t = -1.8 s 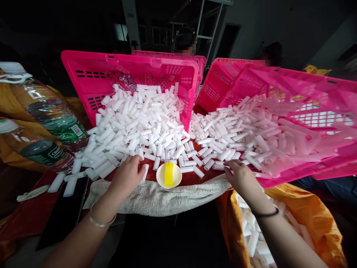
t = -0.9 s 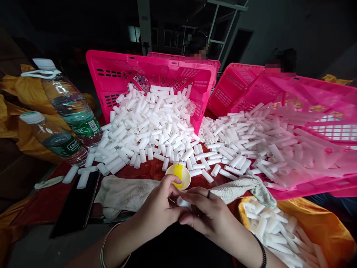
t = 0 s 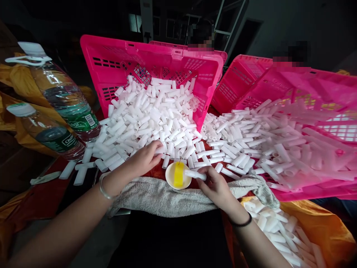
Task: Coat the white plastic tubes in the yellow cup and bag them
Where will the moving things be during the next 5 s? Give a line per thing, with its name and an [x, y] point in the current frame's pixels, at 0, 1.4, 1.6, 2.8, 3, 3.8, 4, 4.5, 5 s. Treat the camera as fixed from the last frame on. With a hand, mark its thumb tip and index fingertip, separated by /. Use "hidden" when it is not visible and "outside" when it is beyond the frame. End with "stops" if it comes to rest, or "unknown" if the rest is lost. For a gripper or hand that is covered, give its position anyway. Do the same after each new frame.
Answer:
long white plastic tube: [194, 174] [181, 177] [181, 177] [194, 192] [205, 211] hidden hidden hidden hidden
short white plastic tube: [160, 150] [169, 172] [169, 173] [184, 192] [197, 213] hidden hidden hidden hidden
long white plastic tube: hidden hidden hidden hidden hidden [230, 174] [229, 173] [194, 177] [184, 173]
short white plastic tube: hidden hidden hidden hidden hidden [159, 155] [161, 155] [148, 185] [148, 191]
left hand: [160, 154]/[162, 146] [177, 195]/[173, 167] [176, 196]/[172, 167] [188, 197]/[188, 194] [202, 218]/[196, 224] [153, 155]/[159, 152] [157, 154]/[161, 154] [153, 189]/[152, 184] [148, 193]/[152, 190]
right hand: [198, 177]/[197, 173] [187, 180]/[184, 178] [187, 178]/[185, 175] [197, 184]/[196, 191] [209, 197]/[211, 214] unknown

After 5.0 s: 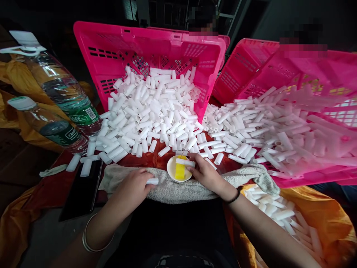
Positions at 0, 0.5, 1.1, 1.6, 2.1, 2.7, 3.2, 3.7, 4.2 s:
long white plastic tube: [186, 162] [187, 171] [188, 175] [187, 176] [207, 171] [220, 202] hidden hidden hidden
short white plastic tube: [152, 181] [174, 169] [174, 167] [173, 166] [187, 168] [208, 201] hidden hidden hidden
long white plastic tube: hidden hidden hidden hidden hidden [246, 162] [211, 162] [189, 161] [188, 170]
short white plastic tube: hidden hidden hidden hidden hidden hidden [166, 146] [160, 165] [173, 170]
left hand: [152, 182]/[155, 179] [180, 192]/[173, 167] [181, 187]/[178, 161] [181, 188]/[177, 161] [185, 171]/[186, 163] [207, 202]/[210, 191] [167, 150]/[167, 144] [158, 169]/[161, 166] [181, 190]/[177, 165]
right hand: [190, 166]/[185, 160] [192, 172]/[186, 167] [194, 175]/[190, 171] [195, 180]/[193, 181] [206, 171]/[204, 168] [231, 185]/[233, 202] unknown

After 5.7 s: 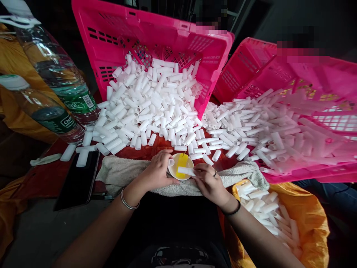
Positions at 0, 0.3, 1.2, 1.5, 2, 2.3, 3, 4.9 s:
small water bottle with dark green label: [46, 114] [46, 114] [46, 114] [46, 114] [46, 114] [46, 114] [46, 114] [61, 68]
paper cup with yellow sponge: [181, 167] [184, 168] [181, 167] [181, 167] [181, 167] [181, 166] [181, 166] [173, 164]
long white plastic tube: [187, 171] [197, 168] hidden hidden hidden hidden hidden hidden
short white plastic tube: [171, 162] [183, 166] hidden hidden hidden hidden hidden hidden
thin dark stick: hidden hidden hidden hidden [185, 155] [183, 154] [196, 167] hidden
left hand: [177, 179]/[174, 159] [180, 168]/[184, 164] [175, 179]/[175, 149] [178, 180]/[177, 152] [178, 181]/[176, 152] [178, 181]/[176, 152] [177, 182]/[175, 151] [57, 127]/[63, 128]
right hand: [196, 176]/[194, 176] [201, 168]/[199, 171] [240, 197]/[246, 190] [188, 153]/[183, 152] [191, 152]/[186, 155] [189, 152]/[185, 155] [205, 163]/[200, 168] [43, 82]/[83, 74]

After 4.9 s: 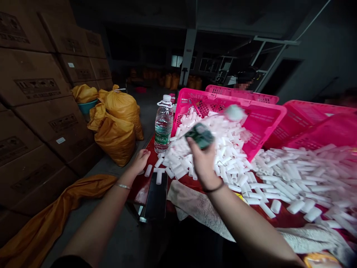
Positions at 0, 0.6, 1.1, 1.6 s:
small water bottle with dark green label: [205, 134] [305, 222] [298, 208] [305, 209]
left hand: [148, 151]/[148, 151] [156, 161]/[154, 154] [180, 175]/[180, 162] [187, 178]/[192, 172]
right hand: [189, 137]/[198, 131] [312, 224]/[292, 207] [304, 206]/[287, 203] [311, 205]/[293, 200]

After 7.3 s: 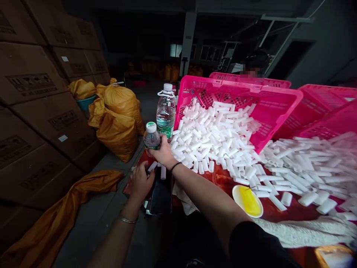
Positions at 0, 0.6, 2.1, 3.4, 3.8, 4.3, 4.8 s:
long white plastic tube: hidden hidden [324, 213] [286, 204] [266, 197] [257, 196] [259, 199]
short white plastic tube: hidden hidden hidden [208, 175] [226, 185] [236, 194] [235, 194]
left hand: [151, 169]/[148, 162] [155, 169]/[150, 163] [155, 167]/[152, 167] [210, 186]/[209, 181] [226, 188]/[227, 185] [248, 222]/[242, 188] [248, 219]/[243, 188]
right hand: [147, 148]/[156, 136] [227, 152]/[227, 141] [322, 223]/[318, 214] [300, 211]/[284, 198] [276, 203]/[265, 190] [265, 198]/[256, 191] [267, 203]/[262, 200]

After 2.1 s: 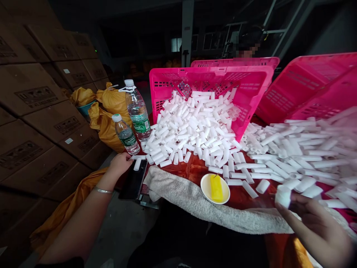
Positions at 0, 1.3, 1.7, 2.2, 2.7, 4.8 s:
long white plastic tube: [283, 197] [251, 189] [228, 183] [222, 183] [222, 186] hidden
short white plastic tube: hidden [179, 165] [193, 173] [204, 181] [203, 182] hidden
left hand: [132, 160]/[131, 160] [179, 174]/[181, 170] [192, 176]/[195, 173] [213, 208]/[211, 175] [212, 205]/[211, 176] [192, 155]/[191, 153]
right hand: [276, 207]/[280, 199] [261, 196]/[253, 184] [237, 189]/[229, 176] [228, 184]/[222, 178] [229, 189]/[226, 186] unknown

